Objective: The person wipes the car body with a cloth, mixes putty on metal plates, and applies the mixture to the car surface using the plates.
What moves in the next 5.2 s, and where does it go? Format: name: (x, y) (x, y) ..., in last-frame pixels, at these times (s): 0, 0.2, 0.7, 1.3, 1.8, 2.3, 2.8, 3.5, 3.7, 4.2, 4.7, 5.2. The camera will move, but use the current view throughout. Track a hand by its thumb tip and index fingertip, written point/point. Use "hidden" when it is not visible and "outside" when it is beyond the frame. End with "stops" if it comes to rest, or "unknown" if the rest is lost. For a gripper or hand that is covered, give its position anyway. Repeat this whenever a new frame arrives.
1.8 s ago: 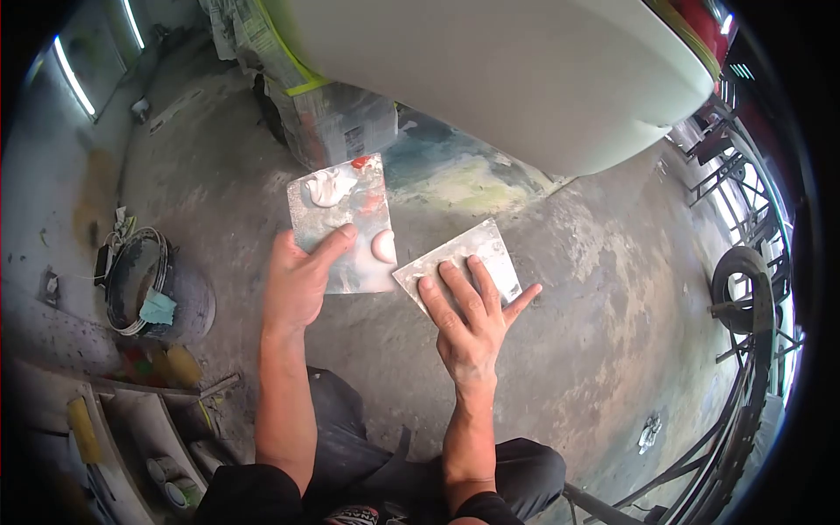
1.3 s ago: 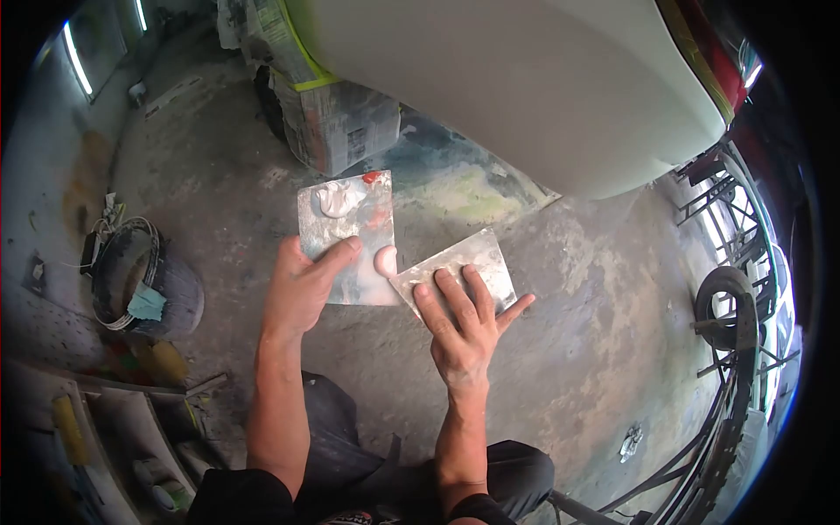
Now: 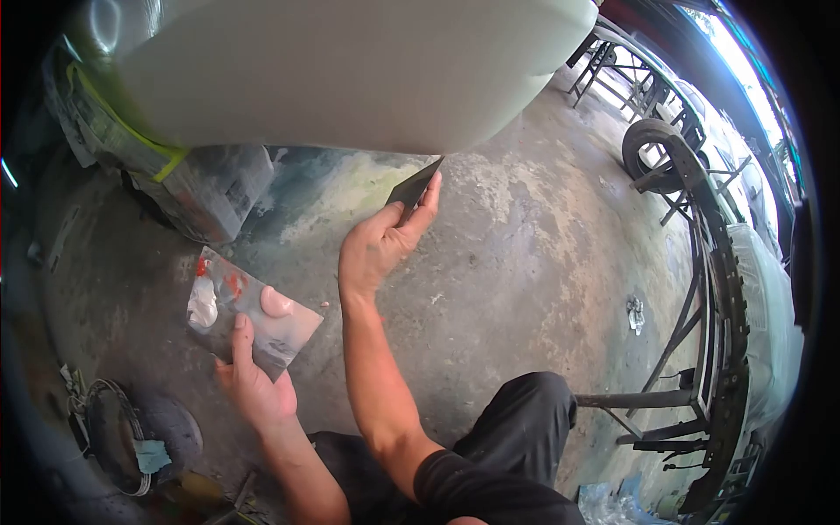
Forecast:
metal mixing plate with putty blobs: (247, 312) (244, 312) (242, 315) (242, 314) (244, 315) (224, 308) (224, 310) stops
thin metal spreader plate: (413, 190) (412, 187) (410, 179) (407, 188) (393, 179) (333, 274) (329, 275) (406, 210) (404, 200) (400, 193) (389, 170) (396, 199)
left hand: (234, 320)/(228, 302) (233, 320)/(224, 302) (230, 322)/(222, 302) (230, 322)/(224, 302) (228, 322)/(223, 303) (231, 316)/(223, 305) (234, 317)/(229, 305) (214, 320)/(207, 309) stops
right hand: (400, 203)/(438, 175) (400, 200)/(438, 173) (388, 188)/(439, 166) (396, 196)/(439, 176) (369, 187)/(422, 160) (339, 308)/(312, 299) (330, 311)/(300, 304) (416, 215)/(442, 187) (415, 203)/(440, 176) (409, 195)/(438, 170) (372, 172)/(425, 154) (410, 206)/(436, 182)

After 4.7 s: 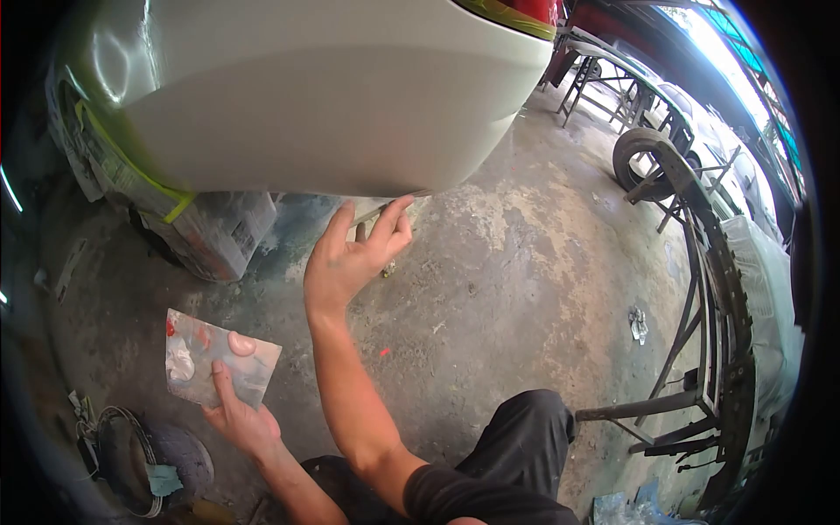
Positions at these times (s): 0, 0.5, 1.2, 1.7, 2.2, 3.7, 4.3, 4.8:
metal mixing plate with putty blobs: (217, 360) (222, 360) (225, 357) (227, 357) (266, 329) (360, 337) (343, 335) (323, 343)
thin metal spreader plate: (374, 214) (383, 241) (380, 224) (353, 274) (388, 314) (551, 123) (498, 140) (437, 239)
left hand: (212, 365)/(208, 352) (215, 366)/(206, 352) (219, 363)/(212, 349) (218, 364)/(211, 349) (265, 350)/(261, 330) (358, 339)/(352, 321) (335, 344)/(323, 323) (315, 351)/(312, 320)
right hand: (357, 217)/(408, 195) (396, 248)/(422, 222) (377, 218)/(421, 200) (376, 276)/(387, 254) (395, 333)/(376, 306) (548, 145)/(551, 106) (458, 162)/(523, 115) (434, 273)/(437, 208)

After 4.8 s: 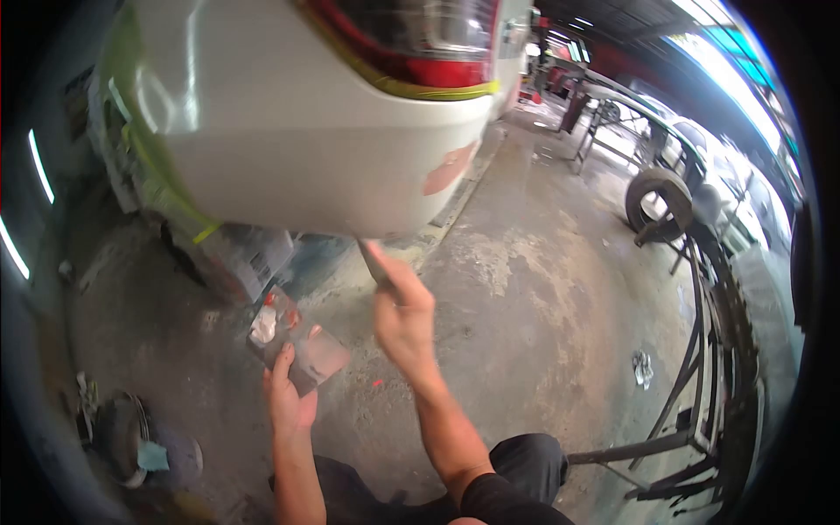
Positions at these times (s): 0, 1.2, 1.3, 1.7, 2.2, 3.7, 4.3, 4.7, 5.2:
metal mixing plate with putty blobs: (295, 343) (263, 337) (274, 336) (280, 338) (284, 337) (271, 344) (292, 342) (267, 333) (274, 339)
thin metal spreader plate: (377, 266) (445, 264) (497, 222) (485, 174) (466, 183) (372, 248) (343, 321) (339, 367) (338, 335)
left hand: (287, 346)/(291, 325) (257, 342)/(261, 330) (266, 341)/(269, 328) (275, 340)/(275, 328) (279, 340)/(278, 326) (257, 343)/(265, 326) (288, 344)/(300, 342) (263, 336)/(268, 325) (274, 341)/(278, 328)
right hand: (375, 293)/(375, 242) (453, 277)/(440, 254) (493, 234)/(486, 212) (487, 191)/(481, 160) (465, 203)/(470, 168) (371, 279)/(373, 239) (359, 333)/(334, 321) (351, 379)/(331, 367) (354, 356)/(318, 338)

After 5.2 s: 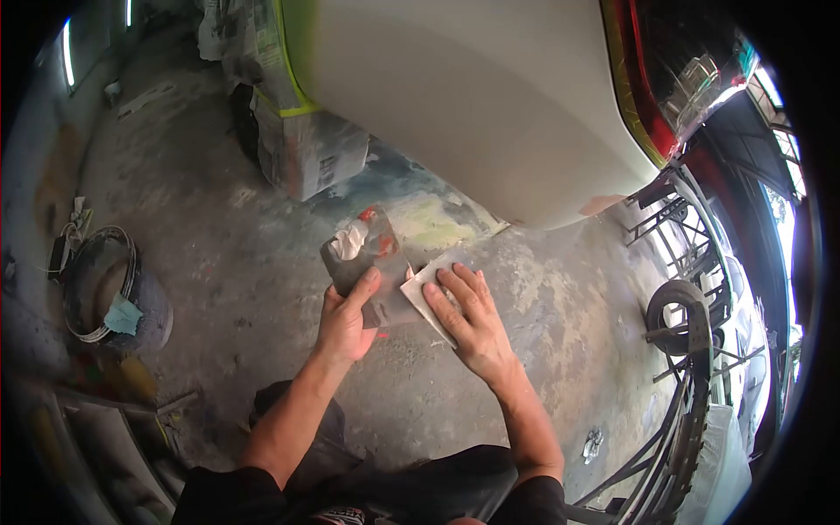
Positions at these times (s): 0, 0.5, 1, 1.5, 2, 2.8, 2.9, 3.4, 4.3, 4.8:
metal mixing plate with putty blobs: (369, 268) (374, 263) (387, 270) (393, 277) (372, 269) (382, 270) stops
thin metal spreader plate: (444, 297) (438, 345) (461, 327) (449, 350) (628, 240) (622, 227) (628, 240) (620, 214) (618, 233) (618, 220)
left hand: (369, 270)/(377, 258) (376, 272)/(382, 259) (388, 278)/(391, 266) (390, 282)/(392, 273) (376, 269)/(372, 250) (384, 272)/(380, 252) (381, 272)/(378, 252) (383, 273)/(379, 253) stops
right hand: (443, 323)/(425, 291) (455, 322)/(441, 319) (468, 340)/(453, 310) (454, 360)/(436, 335) (620, 257)/(631, 233) (611, 246)/(630, 224) (614, 252)/(634, 231) (607, 233)/(629, 212) (602, 248)/(634, 224) (605, 230)/(633, 205)

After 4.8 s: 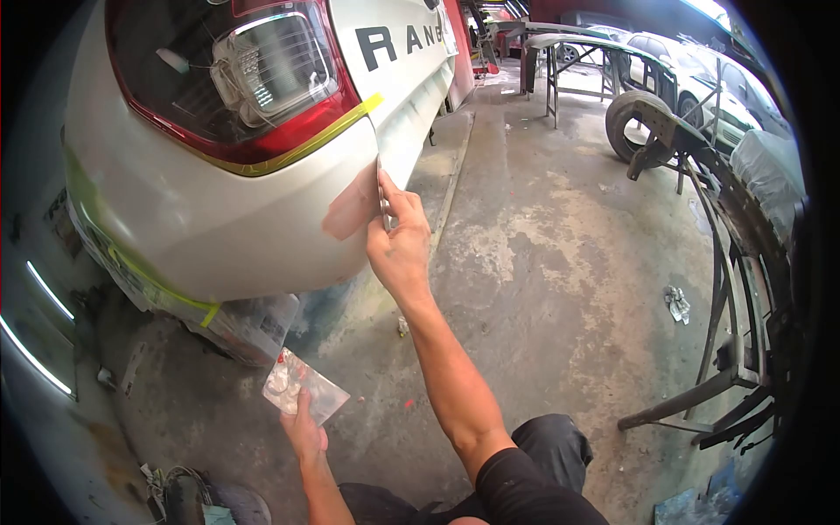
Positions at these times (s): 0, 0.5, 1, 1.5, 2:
metal mixing plate with putty blobs: (303, 387) (301, 392) (297, 394) (278, 395) (289, 388)
thin metal spreader plate: (383, 199) (338, 236) (302, 259) (336, 389) (390, 231)
left hand: (303, 390)/(297, 377) (300, 395)/(297, 382) (293, 397)/(289, 385) (276, 404)/(265, 391) (284, 395)/(277, 383)
right hand: (384, 220)/(382, 173) (330, 261)/(342, 203) (298, 289)/(302, 228) (353, 398)/(312, 392) (394, 237)/(390, 222)

